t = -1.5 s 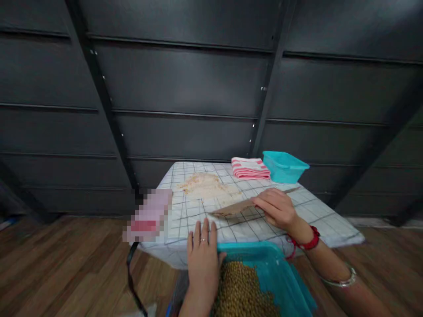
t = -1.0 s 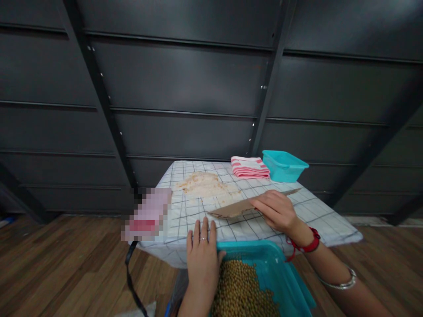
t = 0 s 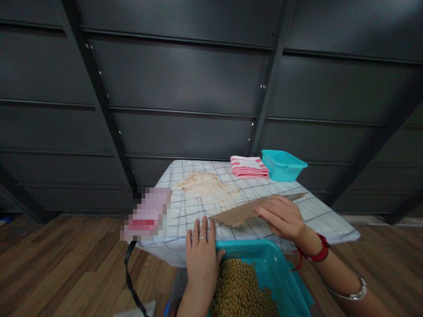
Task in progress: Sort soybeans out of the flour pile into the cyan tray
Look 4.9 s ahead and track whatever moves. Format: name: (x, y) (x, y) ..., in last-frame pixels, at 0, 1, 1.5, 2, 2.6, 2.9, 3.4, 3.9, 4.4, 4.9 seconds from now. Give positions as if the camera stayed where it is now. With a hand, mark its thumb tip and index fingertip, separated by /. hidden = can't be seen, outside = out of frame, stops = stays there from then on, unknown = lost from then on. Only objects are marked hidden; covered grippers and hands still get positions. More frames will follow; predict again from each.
brown cardboard strip: (250, 210) (258, 217) (266, 223) (275, 230) (265, 208) (256, 197) (262, 199) (267, 209) (274, 220) (274, 220)
right hand: (266, 213)/(253, 211) (280, 218)/(264, 217) (284, 221)/(267, 222) (297, 231)/(279, 228) (276, 210)/(266, 210) (264, 193)/(253, 193) (271, 200)/(259, 199) (279, 211)/(265, 211) (296, 221)/(277, 223) (295, 222)/(277, 223)

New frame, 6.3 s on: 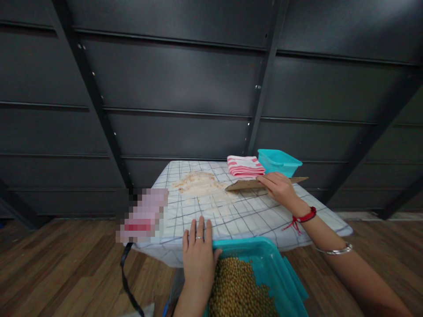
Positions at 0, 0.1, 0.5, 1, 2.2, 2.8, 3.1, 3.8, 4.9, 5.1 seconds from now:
brown cardboard strip: (257, 184) (257, 185) (265, 192) (260, 189) (271, 198) (270, 205) (276, 209) (275, 213) (274, 215) (273, 220)
right hand: (264, 181)/(256, 180) (264, 182)/(256, 181) (273, 190)/(264, 189) (266, 186)/(258, 186) (281, 196)/(271, 194) (282, 204)/(271, 201) (289, 208)/(278, 205) (291, 216)/(277, 214) (290, 218)/(276, 218) (292, 222)/(277, 222)

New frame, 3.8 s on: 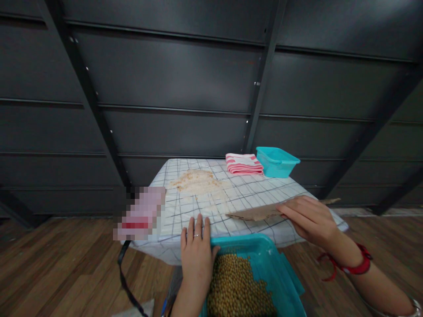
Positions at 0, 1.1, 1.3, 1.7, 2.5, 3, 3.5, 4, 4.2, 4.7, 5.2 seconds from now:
brown cardboard strip: (272, 210) (272, 213) (271, 217) (275, 221) (277, 241) (257, 208) (258, 208) (238, 195) (243, 201) (230, 192) (246, 198)
right hand: (289, 214)/(274, 211) (288, 215)/(274, 215) (290, 219)/(275, 219) (296, 226)/(281, 224) (305, 244)/(285, 245) (267, 213)/(257, 213) (272, 213)/(258, 212) (245, 194)/(237, 194) (254, 200)/(243, 200) (235, 194)/(227, 195) (258, 200)/(247, 200)

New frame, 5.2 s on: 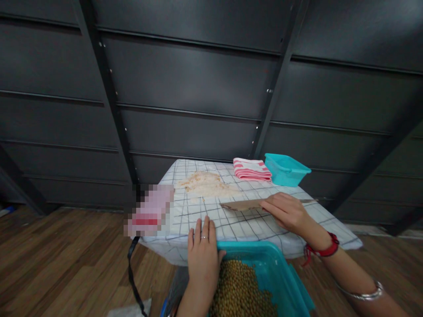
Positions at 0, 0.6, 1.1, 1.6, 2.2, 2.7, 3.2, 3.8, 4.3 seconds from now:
brown cardboard strip: (258, 203) (248, 185) (239, 190) (245, 196) (244, 199) (243, 199) (241, 197) (247, 203) (251, 201)
right hand: (270, 207)/(259, 206) (255, 181)/(245, 181) (247, 187)/(238, 188) (252, 194)/(243, 194) (250, 196)/(241, 196) (250, 196)/(242, 196) (248, 194)/(239, 194) (256, 203)/(248, 203) (262, 201)/(251, 200)

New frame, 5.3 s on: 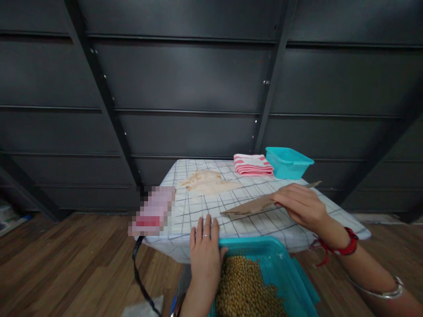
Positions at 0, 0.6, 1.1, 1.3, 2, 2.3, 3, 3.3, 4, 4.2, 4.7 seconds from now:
brown cardboard strip: (266, 202) (262, 203) (262, 208) (261, 209) (273, 213) (266, 210) (249, 194) (250, 201) (249, 165) (245, 167) (242, 168)
right hand: (279, 200)/(269, 200) (274, 200)/(263, 200) (277, 211)/(263, 210) (275, 210)/(262, 210) (295, 214)/(279, 214) (282, 212)/(268, 211) (258, 193)/(248, 193) (260, 203)/(249, 203) (245, 157)/(241, 156) (236, 161)/(233, 160) (229, 163)/(226, 163)

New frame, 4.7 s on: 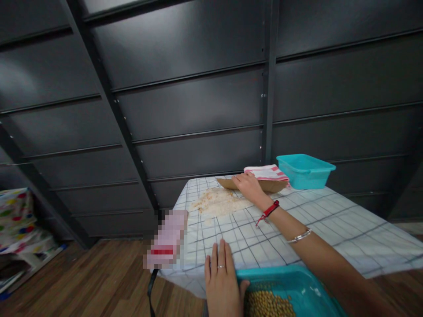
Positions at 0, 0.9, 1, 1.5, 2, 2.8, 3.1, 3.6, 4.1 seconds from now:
brown cardboard strip: (251, 185) (264, 186) (265, 187) (264, 188) (267, 198) (267, 211) (267, 214) stops
right hand: (237, 182)/(234, 181) (250, 177)/(247, 178) (250, 180)/(246, 181) (248, 178)/(244, 179) (248, 186)/(244, 187) (272, 212)/(263, 212) (275, 217)/(264, 218) (278, 217)/(265, 219) (273, 216)/(263, 216)

